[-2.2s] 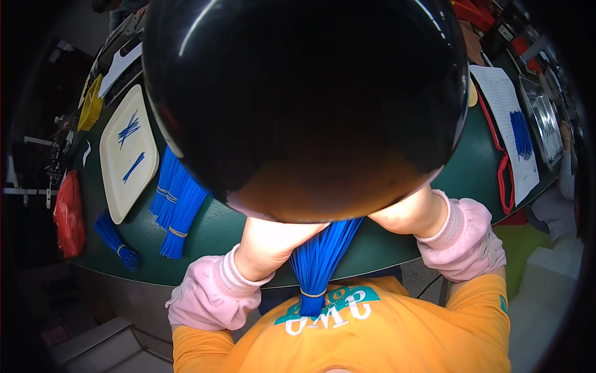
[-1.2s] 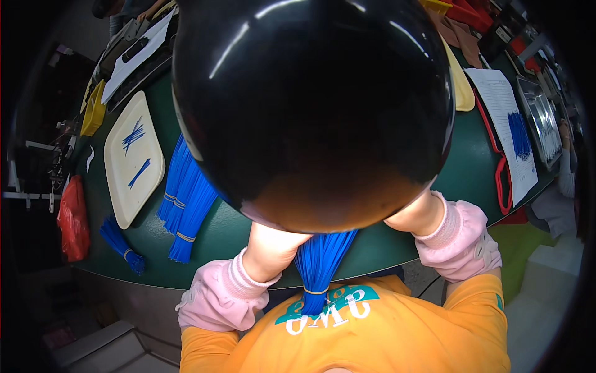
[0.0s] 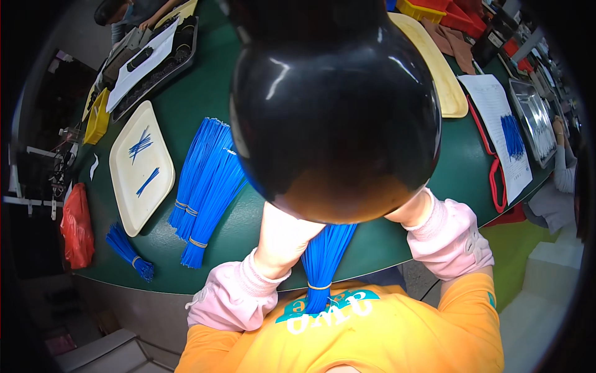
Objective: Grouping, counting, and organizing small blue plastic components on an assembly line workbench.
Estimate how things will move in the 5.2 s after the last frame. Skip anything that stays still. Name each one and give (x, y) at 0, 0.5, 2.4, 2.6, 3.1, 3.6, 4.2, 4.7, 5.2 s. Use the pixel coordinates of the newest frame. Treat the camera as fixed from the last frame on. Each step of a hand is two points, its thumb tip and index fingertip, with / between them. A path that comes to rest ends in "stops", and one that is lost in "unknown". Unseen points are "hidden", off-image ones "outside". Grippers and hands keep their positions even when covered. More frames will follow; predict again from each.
left hand: (336, 213)/(327, 187) (339, 203)/(331, 182) (340, 214)/(338, 209) (341, 213)/(339, 207) (343, 214)/(337, 207) stops
right hand: (356, 182)/(347, 168) (363, 181)/(358, 169) (363, 193)/(355, 180) (366, 192)/(357, 177) (361, 195)/(353, 181) (360, 202)/(353, 185) (364, 196)/(354, 181) (364, 196)/(357, 180) (364, 193)/(359, 176)

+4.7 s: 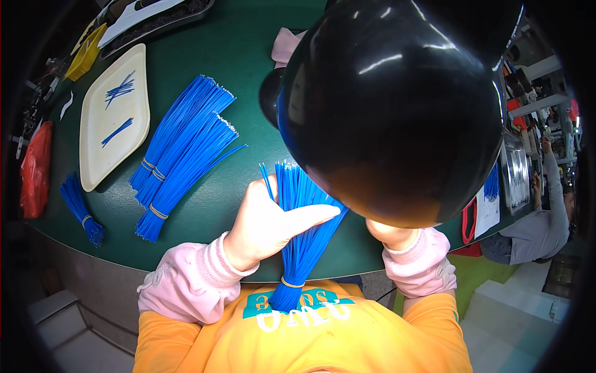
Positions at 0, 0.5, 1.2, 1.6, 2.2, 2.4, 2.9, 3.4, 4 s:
right hand: (353, 197)/(353, 180) (355, 194)/(357, 177) (356, 197)/(360, 176) (349, 199)/(353, 179) (349, 217)/(348, 195) (346, 217)/(348, 192) (338, 217)/(340, 194) (339, 217)/(344, 192) (343, 208)/(347, 179)

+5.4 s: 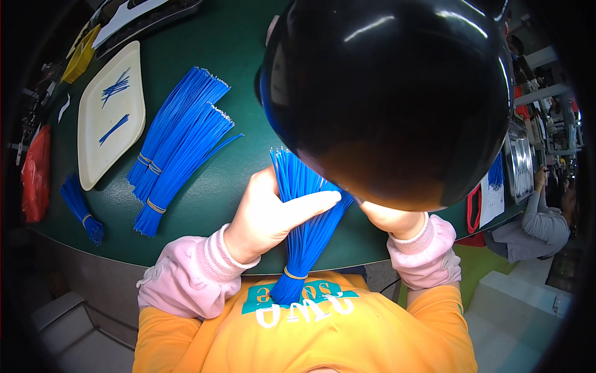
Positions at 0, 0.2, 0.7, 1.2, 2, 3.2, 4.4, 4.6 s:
right hand: (346, 188)/(353, 163) (354, 185)/(361, 161) (353, 181)/(364, 156) (355, 176)/(364, 153) (354, 179)/(360, 156) (353, 180)/(353, 164) (360, 177)/(361, 159) (355, 180)/(356, 163)

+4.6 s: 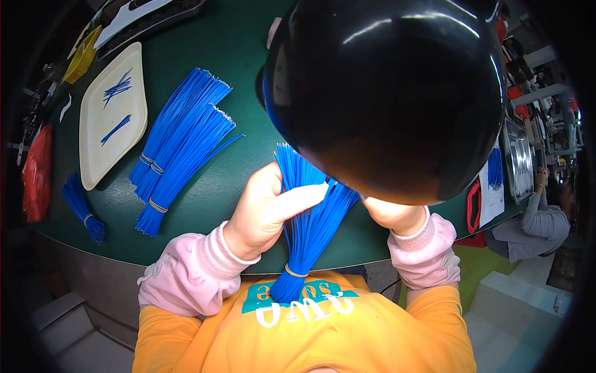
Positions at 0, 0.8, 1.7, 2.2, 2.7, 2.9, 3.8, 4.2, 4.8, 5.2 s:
right hand: (352, 179)/(353, 162) (353, 177)/(352, 167) (347, 188)/(343, 174) (349, 188)/(344, 177) (351, 184)/(347, 175) (348, 180)/(345, 170) (378, 147)/(384, 118) (375, 150)/(378, 130) (380, 187)/(378, 175) (379, 184)/(375, 175)

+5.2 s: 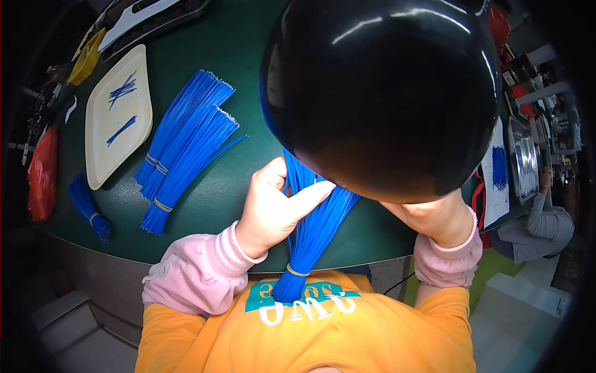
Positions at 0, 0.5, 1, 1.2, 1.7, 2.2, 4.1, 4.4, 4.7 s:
left hand: (329, 187)/(324, 173) (330, 187)/(326, 173) (331, 188)/(327, 176) (329, 188)/(325, 176) (331, 189)/(327, 176) (331, 188)/(328, 175) (330, 197)/(326, 196) (335, 198)/(326, 196) (340, 202)/(331, 192)
right hand: (382, 184)/(378, 174) (385, 174)/(375, 161) (386, 158)/(388, 137) (377, 156)/(374, 140) (376, 159)/(371, 135) (388, 153)/(387, 120) (349, 184)/(355, 156) (350, 186)/(346, 168) (347, 185)/(348, 167)

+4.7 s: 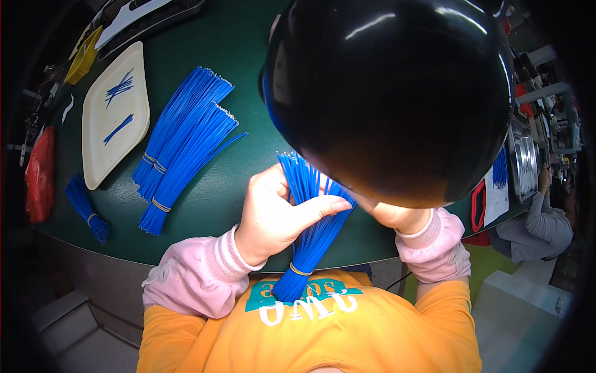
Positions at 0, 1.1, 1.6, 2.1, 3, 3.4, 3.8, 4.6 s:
banded bundle of blue wires: (317, 229) (322, 229) (319, 229) (323, 229) (326, 230) (324, 227) (323, 225) (245, 246)
small flat gray blade tool: (364, 201) hidden (347, 193) hidden hidden hidden hidden (355, 119)
left hand: (341, 202)/(333, 191) (332, 197)/(325, 188) (337, 199)/(333, 187) (336, 198)/(333, 184) (335, 196)/(334, 186) (333, 197)/(333, 187) (330, 195)/(318, 174) (227, 276)/(204, 229)
right hand: (349, 184)/(350, 166) (362, 172)/(367, 142) (346, 179)/(348, 159) (362, 169)/(361, 151) (363, 169)/(366, 148) (363, 167)/(359, 142) (364, 156)/(353, 135) (359, 120)/(351, 103)

